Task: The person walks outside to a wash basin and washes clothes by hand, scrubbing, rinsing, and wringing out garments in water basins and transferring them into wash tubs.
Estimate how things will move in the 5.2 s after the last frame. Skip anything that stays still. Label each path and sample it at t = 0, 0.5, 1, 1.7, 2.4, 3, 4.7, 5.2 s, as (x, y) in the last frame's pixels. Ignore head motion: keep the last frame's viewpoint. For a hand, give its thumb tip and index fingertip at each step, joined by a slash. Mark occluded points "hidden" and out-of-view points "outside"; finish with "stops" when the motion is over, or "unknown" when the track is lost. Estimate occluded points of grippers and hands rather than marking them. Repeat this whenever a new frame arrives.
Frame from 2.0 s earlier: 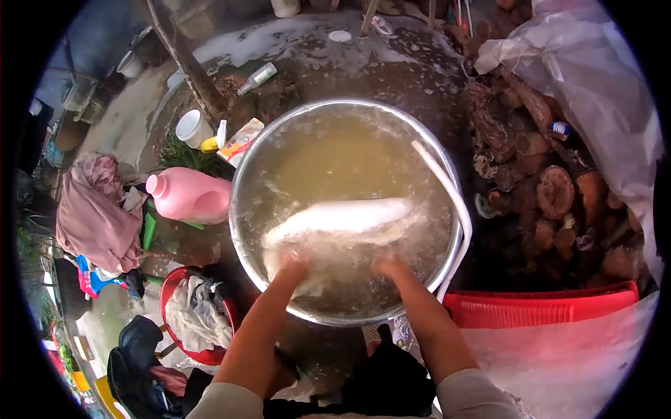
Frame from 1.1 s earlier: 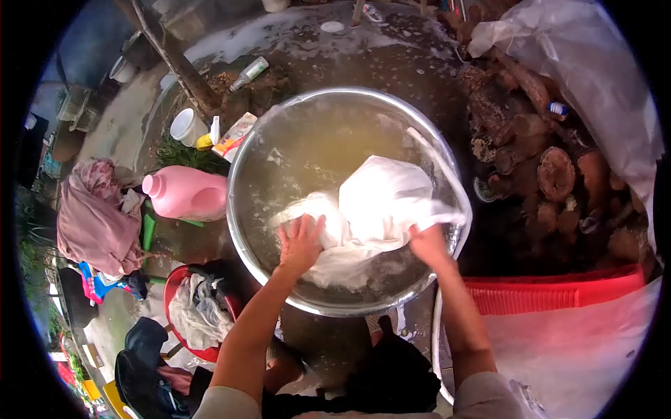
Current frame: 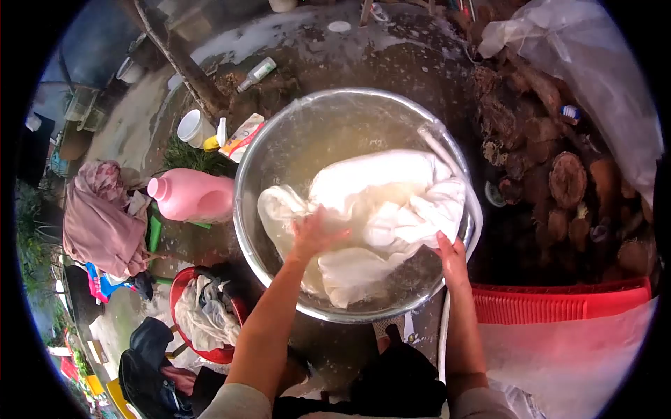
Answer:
white garment: (369, 209) (362, 218) (341, 261) (171, 310) (192, 331) (191, 318) stops
plain pink garment: (104, 225) (104, 225) (104, 225) (104, 225) (104, 225) (104, 225) hidden (308, 176)
left hand: (351, 236)/(327, 204) (331, 269)/(320, 250) (286, 351)/(300, 330) unknown
right hand: (438, 233)/(433, 230) (394, 276)/(396, 275) (336, 302)/(346, 245) (112, 356)/(100, 305) (177, 333)/(179, 315) (213, 352)/(213, 338) unknown

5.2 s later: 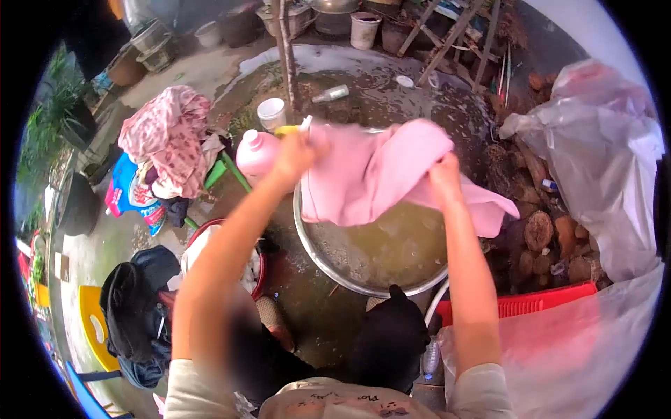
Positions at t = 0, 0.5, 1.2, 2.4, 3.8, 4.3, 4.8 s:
plain pink garment: (383, 173) (389, 203) (371, 226) (379, 229) (393, 156) (372, 214) (363, 224)
left hand: (326, 142)/(323, 145) (346, 248)/(351, 221) (342, 228)/(346, 227) (339, 227)/(335, 223) (361, 248)/(341, 213) (320, 182)/(326, 178) (352, 263)/(354, 250)
right hand: (429, 152)/(427, 140) (390, 233)/(393, 210) (378, 250)/(380, 250) (393, 245)/(395, 244) (430, 150)/(425, 128) (449, 192)/(439, 190) (447, 187)/(447, 177)

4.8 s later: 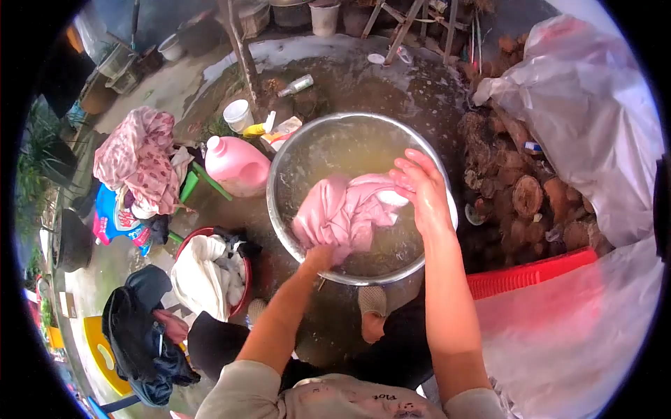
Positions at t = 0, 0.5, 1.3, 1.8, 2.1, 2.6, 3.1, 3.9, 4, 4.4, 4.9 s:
plain pink garment: (341, 213) (316, 178) (250, 197) (105, 291) (122, 364) (117, 360) stops
pink patterned clothes bundle: (138, 157) (138, 157) (138, 157) (138, 157) (138, 157) (138, 157) (136, 157) (161, 157) (169, 151) (168, 137) (339, 126)
left hand: (333, 254)/(334, 241) (292, 166)/(303, 138) (162, 262)/(159, 241) (99, 370)/(87, 355) (154, 413)/(149, 410) (156, 352)/(137, 344) (178, 306)/(172, 299) (117, 194)/(106, 195) (128, 179)/(115, 180) (109, 183)/(105, 176) (235, 159)/(230, 148)
right hand: (408, 164)/(408, 152) (350, 234)/(364, 194) (295, 180)/(295, 172) (94, 281)/(88, 256) (121, 325)/(106, 292) (160, 262)/(159, 227) (118, 190)/(110, 147) (156, 170)/(159, 151) (155, 169)/(161, 154) (156, 156)/(158, 147) (320, 135)/(323, 123)

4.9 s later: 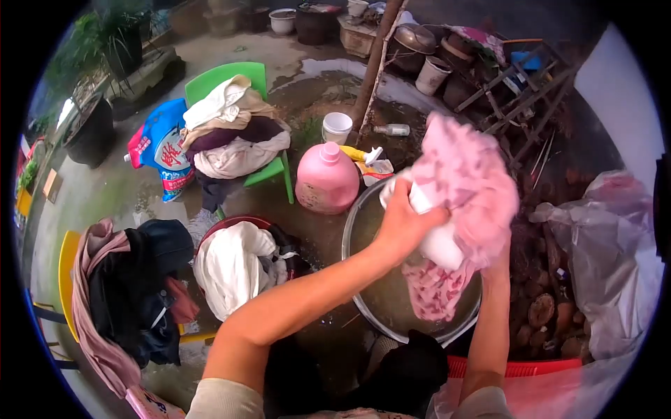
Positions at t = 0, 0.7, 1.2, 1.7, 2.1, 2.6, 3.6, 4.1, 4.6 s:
pink patterned clothes bundle: (461, 204) (397, 221) stops
purple and cream clothes bundle: (229, 117) (236, 115) (227, 113) (218, 125) (488, 172) (423, 252) (426, 242) (416, 241) (416, 241)
black and white clothes bundle: (236, 159) (236, 159) (236, 159) (236, 159) (236, 159) (236, 159) (245, 139) (240, 146) (279, 174)
left hand: (447, 210)/(423, 189) (226, 148)/(212, 105) (190, 103)/(189, 98) (181, 92)/(187, 73) (516, 140)/(499, 116) (312, 258)/(310, 245) (235, 158)/(207, 135) (218, 159)/(209, 155) (284, 200)/(269, 183)
right hand: (484, 219)/(479, 207) (390, 248)/(390, 229) (337, 245)/(333, 234) (313, 166)/(269, 176) (492, 210)/(467, 194) (454, 256)/(463, 239) (432, 272)/(436, 258) (264, 161)/(268, 165) (297, 171)/(289, 162)

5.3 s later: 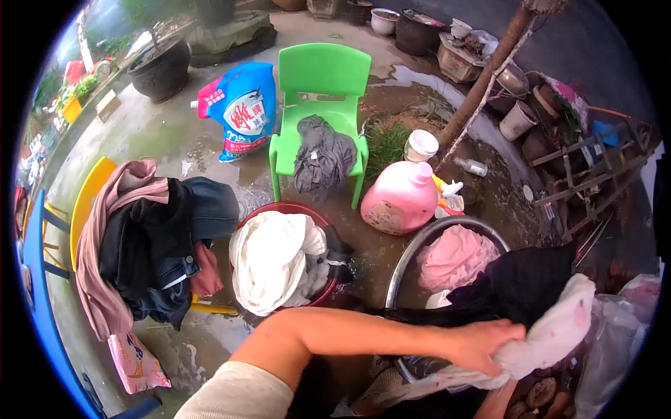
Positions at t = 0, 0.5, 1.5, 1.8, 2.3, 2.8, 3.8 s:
black and white clothes bundle: (519, 309) (480, 301) stops
gray garment: (323, 157) (347, 156) (496, 336) (477, 342) (428, 328) (493, 339) (472, 338)
white hose: (526, 375) (526, 375) (526, 375) (526, 375) (456, 395) (518, 378) (481, 367)
left hand: (496, 367)/(518, 339) (324, 186)/(332, 159) (450, 293)/(460, 274) (427, 343)/(456, 325) (398, 327)/(408, 315) (462, 342)/(473, 333) (443, 332)/(465, 316)
right hand: (532, 319)/(531, 307) (445, 338)/(467, 312) (483, 354)/(484, 349) (469, 368)/(483, 359) (463, 375)/(461, 377) (480, 397)/(486, 394) (475, 351)/(489, 347)

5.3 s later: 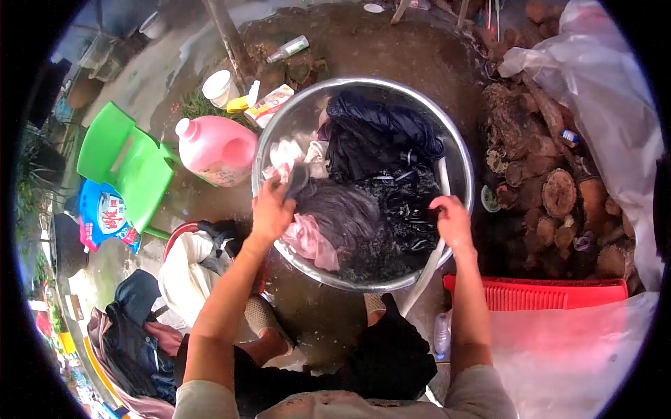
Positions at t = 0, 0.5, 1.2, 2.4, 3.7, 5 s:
gray garment: (338, 215) (357, 230) (371, 204) (359, 236) (362, 237) (358, 250)
left hand: (300, 204)/(298, 186) (349, 266)/(350, 242) (340, 218)/(328, 202) (343, 247)/(343, 231) (351, 246)/(346, 239) (393, 301)/(382, 281)
right hand: (439, 212)/(432, 202) (368, 249)/(362, 231) (397, 186)/(384, 176) (371, 251)/(367, 227) (377, 254)/(374, 241) (375, 248)/(356, 240)

